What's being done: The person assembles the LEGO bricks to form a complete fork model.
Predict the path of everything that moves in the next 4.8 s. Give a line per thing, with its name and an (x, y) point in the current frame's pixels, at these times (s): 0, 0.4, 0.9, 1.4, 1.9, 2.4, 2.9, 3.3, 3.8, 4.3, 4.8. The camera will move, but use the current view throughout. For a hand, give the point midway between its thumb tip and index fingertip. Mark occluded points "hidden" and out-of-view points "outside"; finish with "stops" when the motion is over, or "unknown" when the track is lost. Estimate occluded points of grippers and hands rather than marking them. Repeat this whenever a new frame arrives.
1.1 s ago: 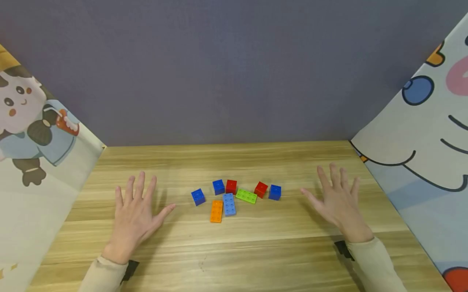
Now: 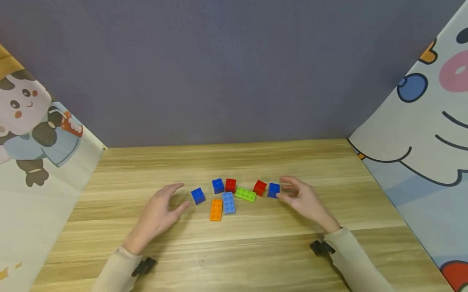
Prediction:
dark blue square brick: (198, 196) (198, 196) (198, 196) (198, 196) (200, 196) (217, 193) (235, 197) (240, 201) stops
left hand: (186, 194) (192, 195) (195, 197) (195, 198) (198, 197) (216, 194) (234, 198) (240, 202) stops

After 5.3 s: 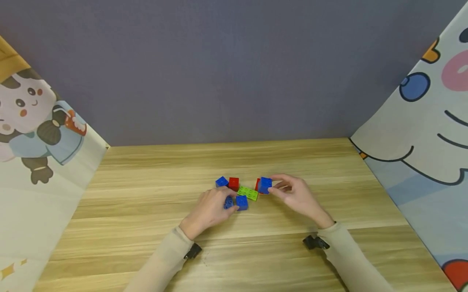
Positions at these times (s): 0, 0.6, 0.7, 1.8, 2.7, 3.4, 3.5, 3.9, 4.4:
dark blue square brick: (265, 186) (257, 190) (255, 191) (245, 196) stops
right hand: (271, 185) (262, 190) (261, 191) (250, 197) (247, 197) stops

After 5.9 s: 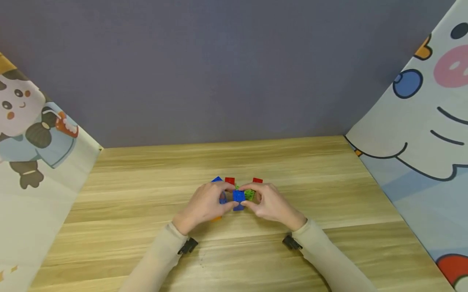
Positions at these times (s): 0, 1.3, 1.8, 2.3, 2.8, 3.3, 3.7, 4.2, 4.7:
dark blue square brick: (238, 207) (238, 207) (238, 206) (237, 206) (237, 207) (233, 201) (224, 198) (205, 192) (184, 193)
dark blue square brick: (239, 197) (239, 197) (238, 197) (238, 197) (238, 197) (230, 191) (221, 187) (201, 183) (179, 184)
left hand: (238, 199) (238, 199) (238, 199) (238, 199) (238, 199) (231, 194) (221, 190) (201, 186) (177, 187)
right hand: (241, 199) (245, 198) (251, 193) (250, 197) stops

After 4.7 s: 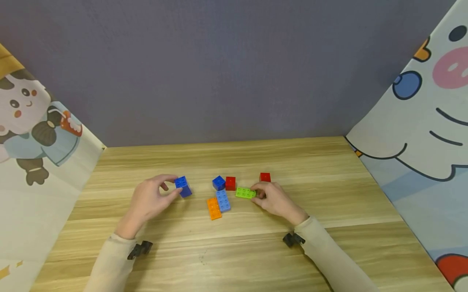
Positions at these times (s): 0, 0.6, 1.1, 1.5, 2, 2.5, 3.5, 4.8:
dark blue square brick: (186, 191) (173, 192) stops
dark blue square brick: (181, 182) (169, 183) stops
left hand: (179, 186) (166, 186) (166, 187) (166, 187) (166, 186) (167, 182) (194, 196) (219, 214)

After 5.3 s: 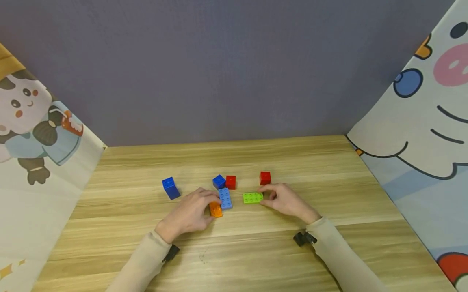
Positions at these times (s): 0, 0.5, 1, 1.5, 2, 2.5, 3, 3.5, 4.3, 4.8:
lime green long brick: (253, 198) (253, 198) (253, 198) (253, 197) (253, 198) (252, 198) (247, 204) stops
orange long brick: (216, 209) (216, 216) (227, 216) (228, 207) (225, 207) (227, 206) (227, 206) (228, 207) stops
light blue long brick: (225, 199) (225, 199) (226, 198) (225, 190) stops
left hand: (218, 213) (217, 220) (228, 219) (230, 209) (227, 209) (229, 209) (229, 209) (229, 209) (235, 210) (237, 210)
right hand: (261, 199) (261, 199) (261, 199) (261, 199) (260, 199) (259, 201) (255, 206) stops

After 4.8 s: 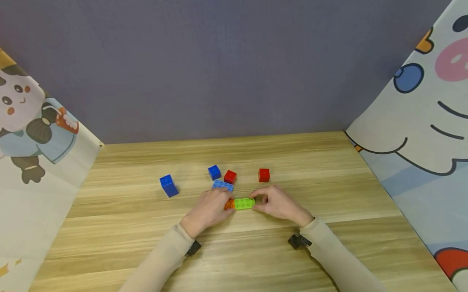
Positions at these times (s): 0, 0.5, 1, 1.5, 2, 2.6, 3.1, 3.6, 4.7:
red square brick: (264, 175) (264, 175) (264, 175) (264, 175) (264, 175) (263, 175) (264, 176) (263, 176) (257, 189)
right hand: (252, 206) (252, 206) (252, 206) (255, 200) (266, 181) (268, 174) (268, 175) (267, 175) (261, 188)

